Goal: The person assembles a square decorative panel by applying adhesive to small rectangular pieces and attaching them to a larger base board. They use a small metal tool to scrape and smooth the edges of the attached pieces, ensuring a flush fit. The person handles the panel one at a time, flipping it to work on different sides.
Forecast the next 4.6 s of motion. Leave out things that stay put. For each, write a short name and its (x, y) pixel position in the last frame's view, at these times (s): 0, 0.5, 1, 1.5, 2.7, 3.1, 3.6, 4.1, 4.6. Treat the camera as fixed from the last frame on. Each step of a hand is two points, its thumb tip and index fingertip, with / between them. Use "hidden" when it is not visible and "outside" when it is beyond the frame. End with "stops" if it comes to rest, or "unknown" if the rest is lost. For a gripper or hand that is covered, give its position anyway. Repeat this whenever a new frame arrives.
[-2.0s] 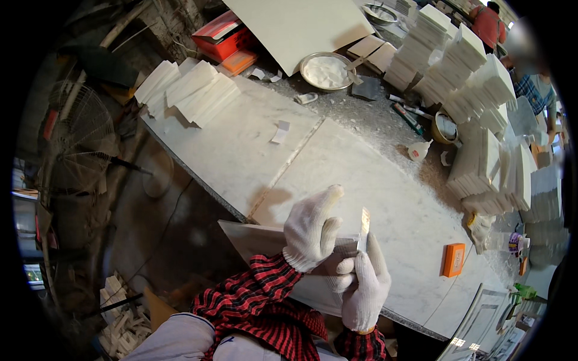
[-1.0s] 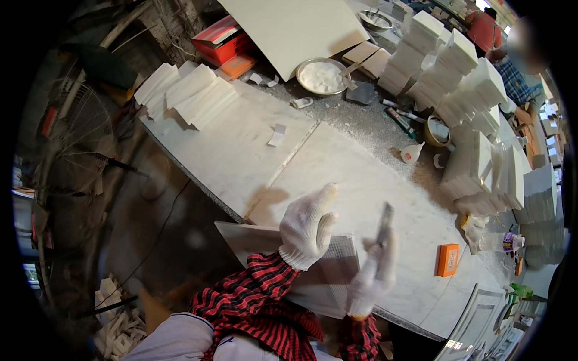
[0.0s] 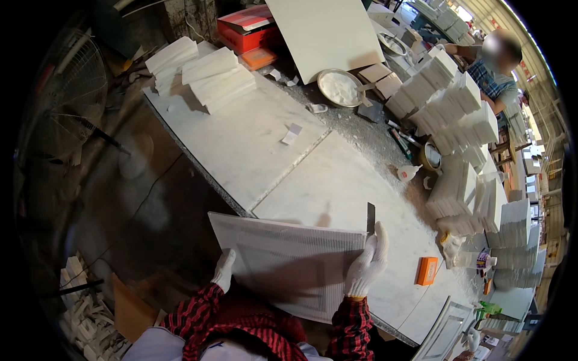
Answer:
square marble panel with grey inlay: (289, 266) (305, 255) (332, 257) (332, 253) (304, 236) (304, 237) (306, 238) (305, 238) (301, 236)
small metal scraper blade: (371, 218) (410, 273) (393, 291) (396, 288) (393, 278) (394, 281) (394, 282) (398, 292) (390, 283)
left hand: (230, 250)/(235, 250) (257, 203)/(246, 191) (338, 196)/(312, 176) (328, 184)/(313, 173) (298, 155)/(276, 163) (297, 156)/(275, 163) (301, 158)/(277, 164) (300, 158)/(280, 160) (296, 155)/(274, 161)
right hand: (376, 238)/(381, 226) (405, 291)/(408, 280) (385, 301)/(387, 294) (390, 302)/(392, 292) (405, 285)/(404, 280) (405, 290)/(403, 286) (404, 292)/(401, 289) (407, 300)/(406, 295) (402, 290)/(401, 285)

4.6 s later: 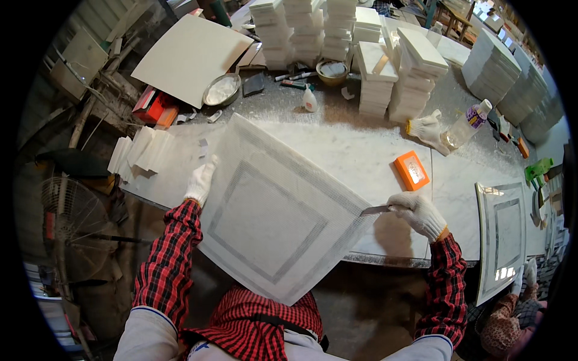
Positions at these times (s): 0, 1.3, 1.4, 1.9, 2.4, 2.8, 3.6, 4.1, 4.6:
square marble panel with grey inlay: (269, 217) (267, 217) (268, 216) (269, 217) (272, 217) (274, 215) (230, 157) (257, 104) (241, 129)
small metal scraper blade: (375, 210) (368, 210) (369, 209) (394, 206) (402, 205) (394, 224) (478, 171) (499, 95) hidden
left hand: (212, 158)/(211, 174) (212, 157)/(212, 171) (212, 157)/(213, 172) (212, 159)/(214, 170) (213, 157)/(213, 171) (219, 161)/(220, 169) (158, 117)/(174, 122) (170, 99)/(194, 100) (168, 130)/(189, 112)
right hand: (394, 210)/(390, 205) (387, 204)/(385, 202) (386, 204)/(384, 202) (410, 209)/(406, 208) (401, 216)/(391, 213) (395, 229)/(386, 220) (457, 196)/(448, 164) (484, 135)/(479, 106) (462, 184)/(478, 152)

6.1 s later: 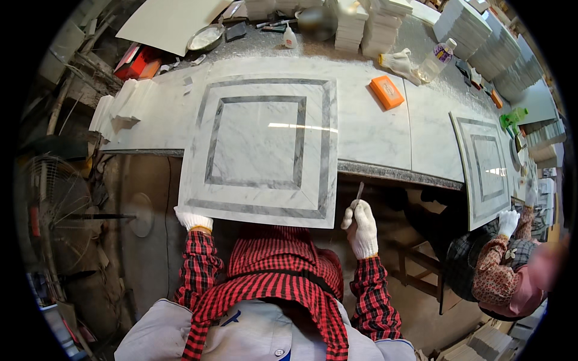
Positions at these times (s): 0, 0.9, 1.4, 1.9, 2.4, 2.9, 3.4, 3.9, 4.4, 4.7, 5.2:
square marble panel with grey inlay: (257, 143) (251, 133) (250, 131) (256, 130) (258, 129) (269, 126) (272, 125) (274, 123) (268, 127) stops
small metal scraper blade: (359, 193) (324, 212) (324, 205) (338, 189) (349, 214) (363, 199) (359, 205) (356, 211) (365, 218) (371, 226) (378, 218)
left hand: (174, 201)/(187, 185) (228, 199)/(250, 202) (250, 197)/(264, 201) (262, 195)/(277, 200) (269, 191)/(285, 198) (293, 207)/(300, 215) (301, 156)/(305, 152) (303, 154)/(308, 151) outside unknown
right hand: (359, 202)/(351, 203) (330, 216)/(320, 217) (330, 211)/(321, 213) (345, 195)/(336, 200) (352, 219)/(343, 224) (352, 208)/(349, 204) (347, 202)/(347, 191) (345, 214)/(341, 210) (361, 229)/(357, 226) (375, 238)/(370, 238) (381, 229)/(376, 228)

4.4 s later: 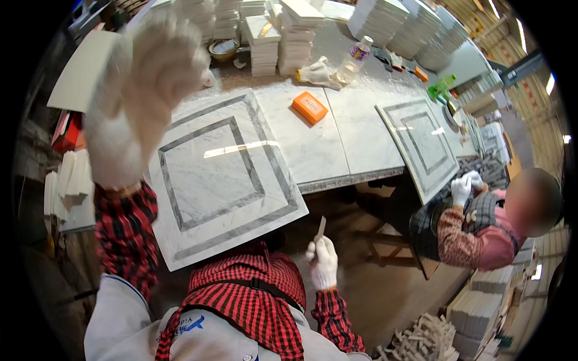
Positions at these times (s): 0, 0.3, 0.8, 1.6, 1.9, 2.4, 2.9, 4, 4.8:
small metal scraper blade: (322, 228) (330, 232) (334, 222) (321, 215) (316, 209) (318, 210) (320, 210) (326, 220) (318, 216)
right hand: (322, 239)/(317, 237) (338, 242)/(333, 243) (340, 231)/(336, 232) (328, 221)/(325, 224) (322, 213)/(322, 216) (310, 205)/(313, 212) (326, 213)/(324, 217) (334, 225)/(330, 227) (324, 220)/(321, 223)

